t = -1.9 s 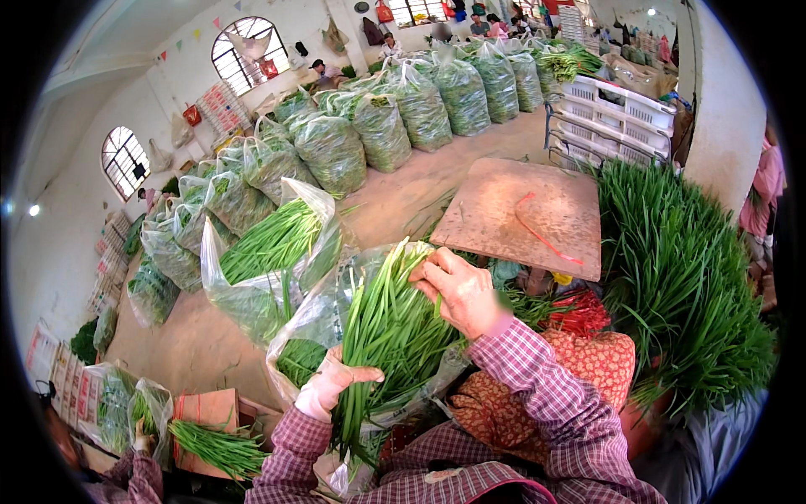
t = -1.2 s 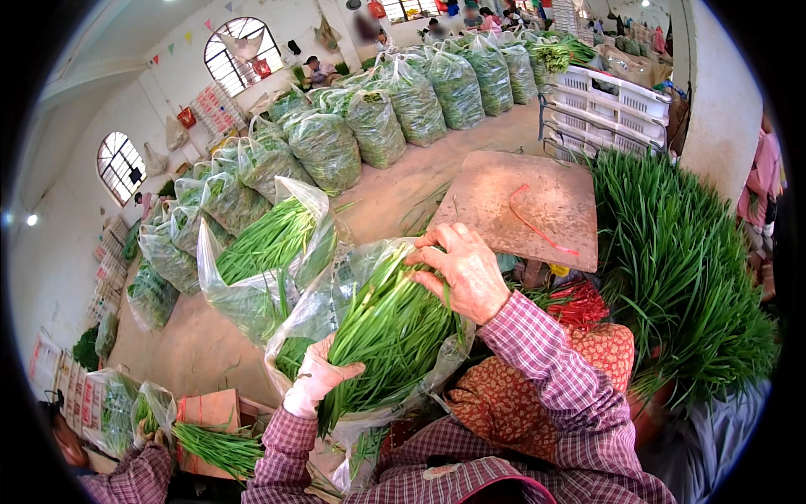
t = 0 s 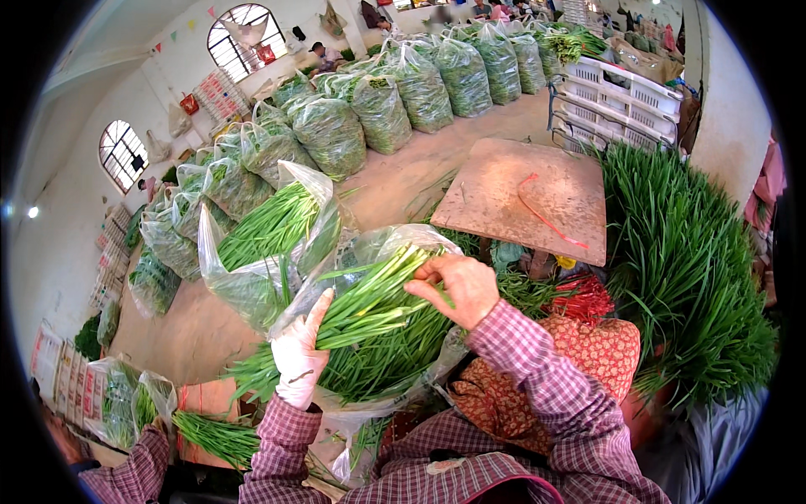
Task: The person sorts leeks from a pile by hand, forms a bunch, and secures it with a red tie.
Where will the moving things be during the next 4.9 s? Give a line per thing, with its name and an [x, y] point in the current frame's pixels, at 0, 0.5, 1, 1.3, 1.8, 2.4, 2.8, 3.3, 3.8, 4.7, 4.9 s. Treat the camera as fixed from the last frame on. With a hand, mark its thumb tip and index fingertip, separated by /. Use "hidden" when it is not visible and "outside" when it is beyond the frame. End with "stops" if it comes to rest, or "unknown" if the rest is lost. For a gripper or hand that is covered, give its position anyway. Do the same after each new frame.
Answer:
bunch of green leeks: [350, 318] [340, 331] [348, 332] [339, 322] [345, 333] [350, 334] [357, 317] [345, 325] [356, 330] stops
left hand: [320, 338]/[328, 292] [306, 347]/[331, 305] [316, 347]/[342, 302] [319, 337]/[314, 302] [324, 341]/[331, 296] [338, 338]/[345, 295] [351, 347]/[343, 309] [355, 362]/[358, 340] [369, 371]/[373, 348] [366, 364]/[369, 348] [370, 371]/[372, 349]
right hand: [412, 283]/[427, 279] [441, 266]/[453, 242] [419, 262]/[420, 260] [470, 276]/[471, 272] [414, 308]/[415, 302] [413, 311]/[403, 302] [430, 257]/[430, 249] [451, 272]/[449, 259] [399, 275]/[404, 265] [375, 297]/[384, 268] [372, 300]/[375, 273]

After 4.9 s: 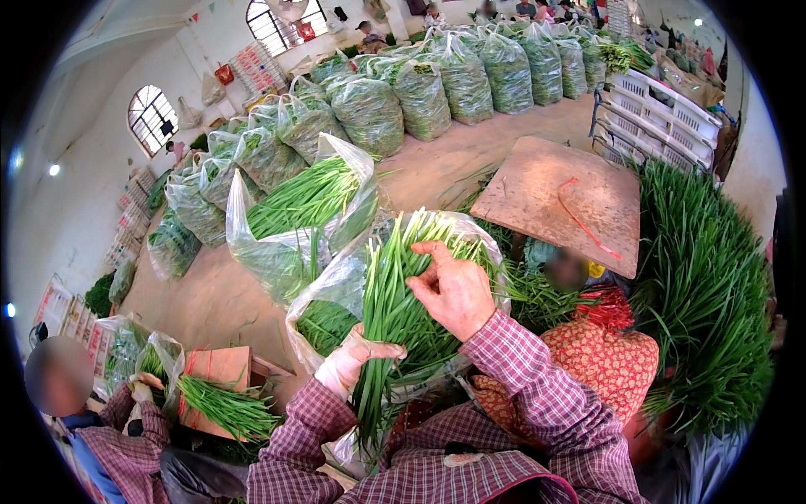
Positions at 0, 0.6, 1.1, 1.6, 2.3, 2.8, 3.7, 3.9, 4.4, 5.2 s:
bunch of green leeks: [387, 312] [372, 319] [437, 313] [431, 328] [434, 333] [426, 338] [442, 337] [448, 334] [486, 263] [421, 368]
left hand: [398, 354]/[403, 333] [379, 352]/[383, 340] [450, 351]/[447, 327] [426, 342]/[429, 318] [423, 306]/[424, 290] [392, 291]/[401, 284] [426, 297]/[423, 302] [429, 298]/[426, 307] [352, 379]/[348, 361] [430, 320]/[435, 289]
right hand: [413, 282]/[419, 255] [559, 204]/[562, 199] [466, 234]/[481, 205] [442, 235]/[448, 220] [434, 247]/[440, 232] [421, 253]/[426, 246] [400, 277]/[407, 257] [408, 267]/[414, 257] [506, 170]/[515, 164] [393, 293]/[386, 225]

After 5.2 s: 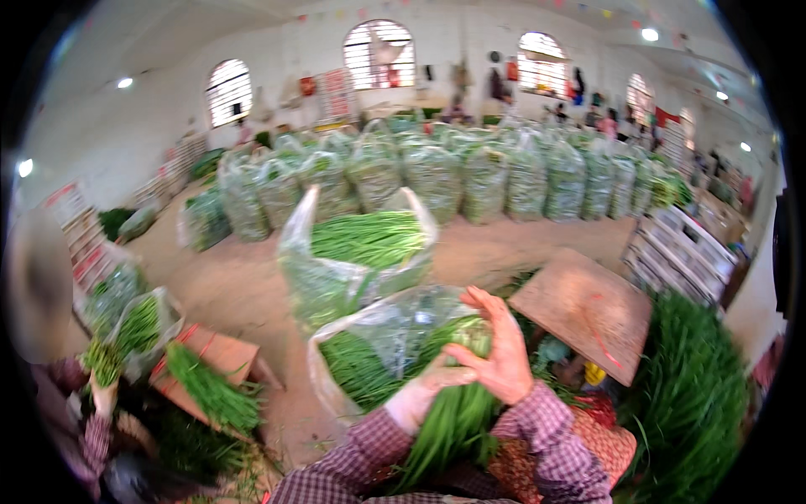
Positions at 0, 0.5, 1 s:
bunch of green leeks: [453, 409] [442, 417] [379, 311]
left hand: [471, 373]/[474, 352] [480, 382]/[487, 366] [292, 226]/[297, 210]
right hand: [453, 343]/[470, 290] [451, 346]/[439, 304] [489, 390]/[481, 371]

